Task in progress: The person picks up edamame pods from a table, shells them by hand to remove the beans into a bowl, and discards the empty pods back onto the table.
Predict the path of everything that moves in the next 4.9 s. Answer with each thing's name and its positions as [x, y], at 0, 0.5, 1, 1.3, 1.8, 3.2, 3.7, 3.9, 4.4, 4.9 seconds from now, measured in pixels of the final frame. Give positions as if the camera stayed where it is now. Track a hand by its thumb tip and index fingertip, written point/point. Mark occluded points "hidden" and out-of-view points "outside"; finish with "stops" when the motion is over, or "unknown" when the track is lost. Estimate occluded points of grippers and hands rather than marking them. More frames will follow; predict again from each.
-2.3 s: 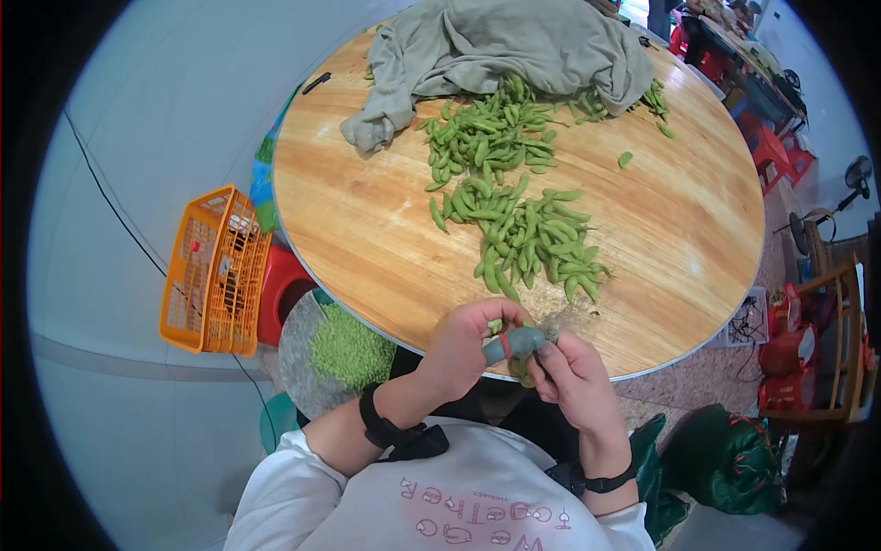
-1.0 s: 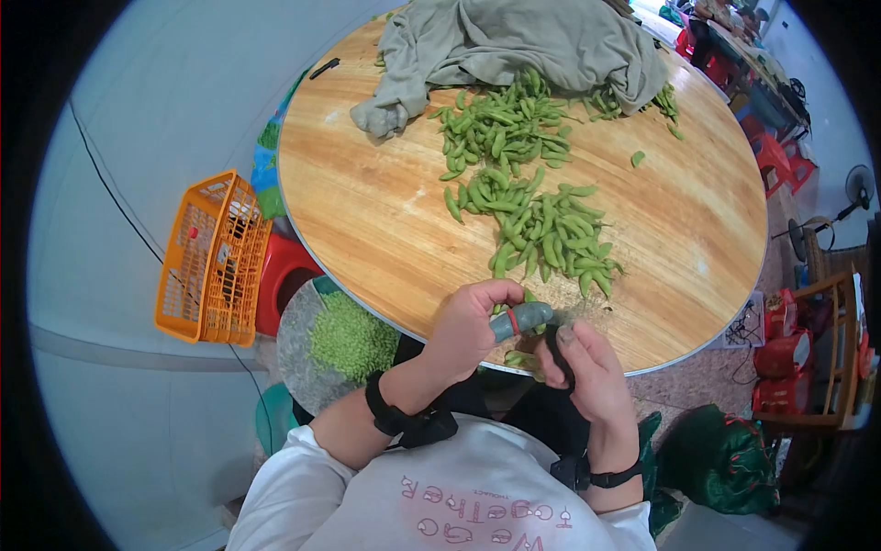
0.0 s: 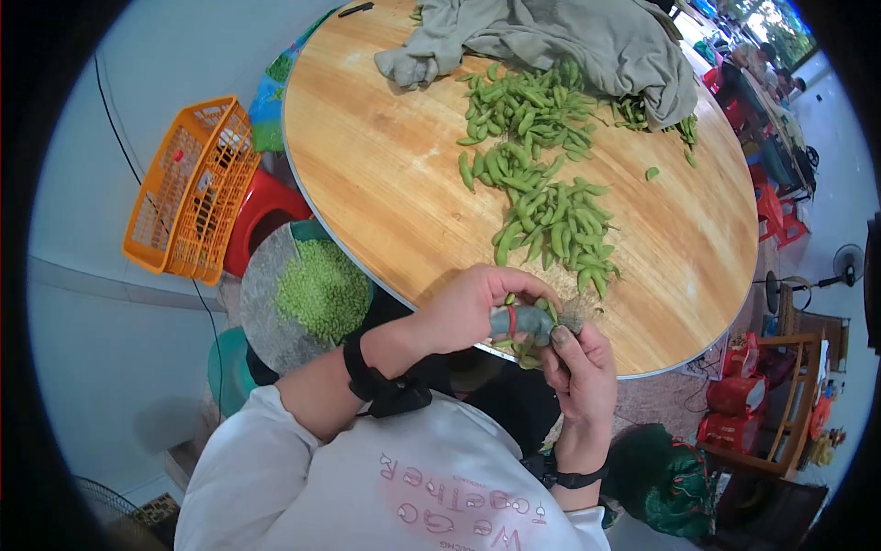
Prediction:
green edamame pod: [546, 310] [538, 342] hidden hidden hidden hidden hidden hidden hidden hidden
green edamame pod: hidden hidden hidden hidden [481, 285] [541, 322] [529, 318] hidden hidden hidden
green edamame pod: hidden hidden hidden hidden hidden hidden [609, 279] [609, 279] [568, 310] [547, 323]
handful of shelled green beans: [509, 299] [499, 287] [489, 276] hidden hidden hidden [507, 289] hidden hidden hidden
left hand: [537, 328]/[553, 305] [508, 349]/[544, 338] [494, 239]/[513, 246] [545, 312]/[562, 298] [446, 233]/[467, 206] [540, 313]/[545, 309] [534, 292]/[539, 283] [515, 286]/[528, 270] [536, 324]/[563, 296] [544, 310]/[559, 295]
right hand: [561, 329]/[550, 343] [554, 323]/[547, 322] [582, 284]/[598, 296] [579, 298]/[576, 302] [489, 306]/[503, 299] [554, 316]/[543, 332] [546, 306]/[540, 320] [611, 289]/[622, 295] [571, 319]/[573, 314] [550, 332]/[545, 320]

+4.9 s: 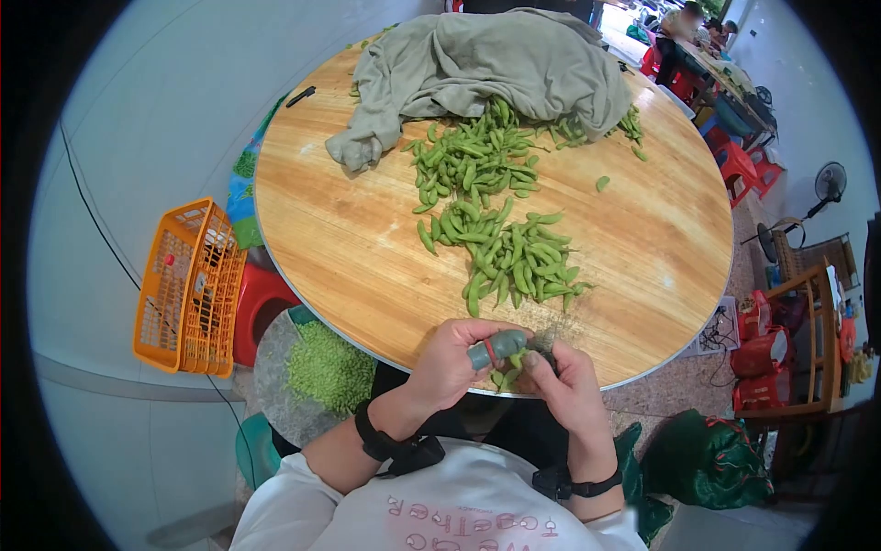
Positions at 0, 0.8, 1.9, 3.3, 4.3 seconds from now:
handful of shelled green beans: hidden [472, 334] [482, 321] hidden [511, 338]
left hand: [511, 347]/[525, 330] [506, 334]/[503, 331] [507, 331]/[509, 314] [484, 318]/[484, 301] [534, 345]/[542, 327]
right hand: [525, 364]/[519, 355] [521, 361]/[519, 383] [516, 336]/[514, 350] [575, 322]/[585, 325] [554, 337]/[539, 345]

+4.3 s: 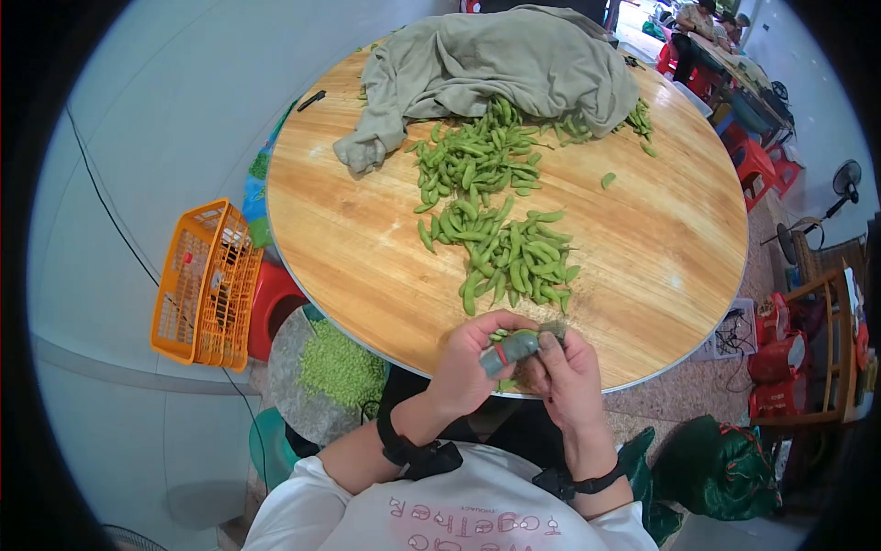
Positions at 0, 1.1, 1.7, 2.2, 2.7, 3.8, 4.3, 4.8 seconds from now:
green edamame pod: [533, 339] [514, 351] [508, 372] hidden hidden hidden hidden hidden
handful of shelled green beans: [498, 336] [472, 331] [475, 343] [490, 341] hidden [503, 351] [493, 347] [474, 336]
left hand: [522, 344]/[531, 326] [508, 336]/[504, 336] [509, 361]/[493, 363] [519, 355]/[520, 337] [515, 342]/[526, 338] [529, 360]/[524, 327] [522, 360]/[521, 345] [484, 319]/[494, 311]
right hand: [542, 336]/[528, 344] [516, 360]/[522, 373] [524, 362]/[509, 371] [542, 343]/[542, 344] [526, 362]/[547, 361] [528, 330]/[534, 320] [536, 327]/[537, 319] [529, 364]/[535, 353]

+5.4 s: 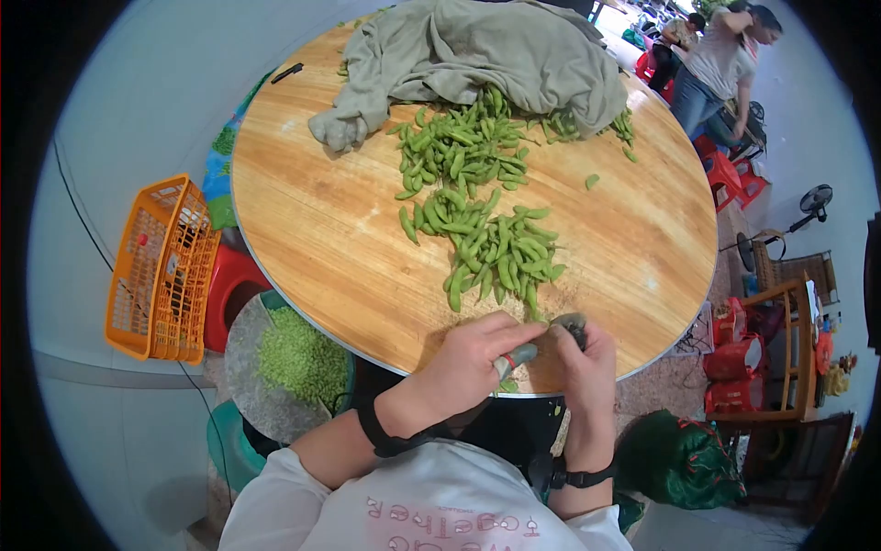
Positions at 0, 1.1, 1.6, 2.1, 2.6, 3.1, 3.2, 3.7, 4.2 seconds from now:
green edamame pod: [541, 321] [512, 348] [519, 354] hidden hidden hidden hidden hidden hidden
green edamame pod: hidden hidden hidden [538, 324] [541, 323] [492, 343] [491, 346] [506, 366] hidden
handful of shelled green beans: hidden hidden [481, 338] [458, 312] [469, 343] [453, 319] [453, 321] [474, 336] [470, 324]
left hand: [523, 351]/[542, 329] [501, 340]/[511, 327] [506, 360]/[511, 340] [484, 321]/[489, 299] [489, 344]/[517, 321] [483, 334]/[478, 321] [484, 336]/[477, 322] [495, 353]/[502, 341] [496, 335]/[503, 320]
right hand: [557, 328]/[554, 331] [533, 349]/[516, 355] [527, 354]/[514, 356] [558, 319]/[552, 320] [547, 303]/[552, 309] [516, 344]/[504, 374] [512, 345]/[503, 373] [523, 355]/[511, 368] [537, 338]/[532, 340]

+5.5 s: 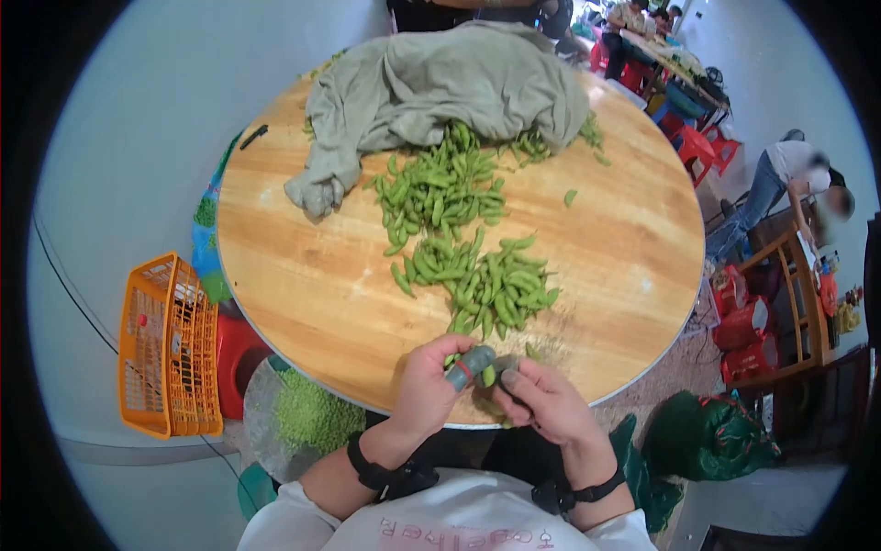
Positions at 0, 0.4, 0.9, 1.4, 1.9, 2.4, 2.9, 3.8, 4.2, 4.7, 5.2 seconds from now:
green edamame pod: [489, 375] [473, 370] [480, 389] [486, 355] hidden hidden hidden hidden hidden hidden hidden
green edamame pod: hidden hidden hidden hidden [460, 341] [460, 341] [460, 341] [471, 353] [496, 378] [506, 391] [513, 352]
handful of shelled green beans: [450, 361] [439, 356] [446, 356] [454, 356] [436, 358] [419, 360] [406, 365] hidden hidden hidden hidden
left hand: [482, 361]/[486, 353] [460, 357]/[465, 349] [471, 385]/[478, 374] [475, 369]/[483, 343] [500, 390]/[523, 360] [448, 374]/[447, 354] [408, 345]/[412, 336] [277, 371]/[274, 353] [496, 380]/[496, 372] [511, 387]/[510, 388] [518, 366]/[516, 340]
right hand: [507, 372]/[501, 393] [497, 371]/[486, 392] [492, 386]/[484, 402] [495, 362]/[491, 368] [523, 364]/[520, 371] [514, 459]/[510, 445] [547, 408]/[550, 397] [486, 374]/[489, 367] [516, 393]/[516, 415] [522, 394]/[523, 416] [530, 362]/[525, 369]

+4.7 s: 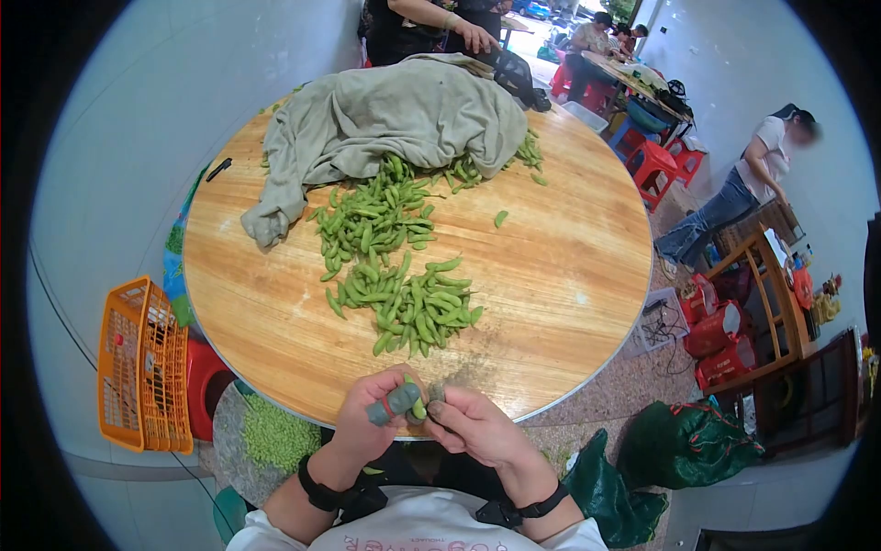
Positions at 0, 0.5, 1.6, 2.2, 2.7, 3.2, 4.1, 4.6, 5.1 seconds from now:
green edamame pod: [416, 401] [431, 367] hidden hidden hidden hidden hidden hidden hidden
green edamame pod: hidden hidden hidden hidden hidden [477, 349] [435, 394] [448, 414] hidden
left hand: [412, 395]/[414, 397] [431, 379]/[429, 354] [426, 361]/[440, 336] [442, 395]/[458, 377] [370, 352]/[378, 334] [423, 378]/[430, 353] [426, 397]/[424, 399] [439, 423]/[433, 420] [434, 398]/[435, 383]
right hand: [432, 404]/[433, 425] [446, 376]/[443, 383] [439, 356]/[442, 351] [464, 364]/[463, 371] [466, 345]/[463, 333] [483, 349]/[490, 348] [448, 396]/[435, 403] [466, 411]/[458, 424] [460, 382]/[480, 386]

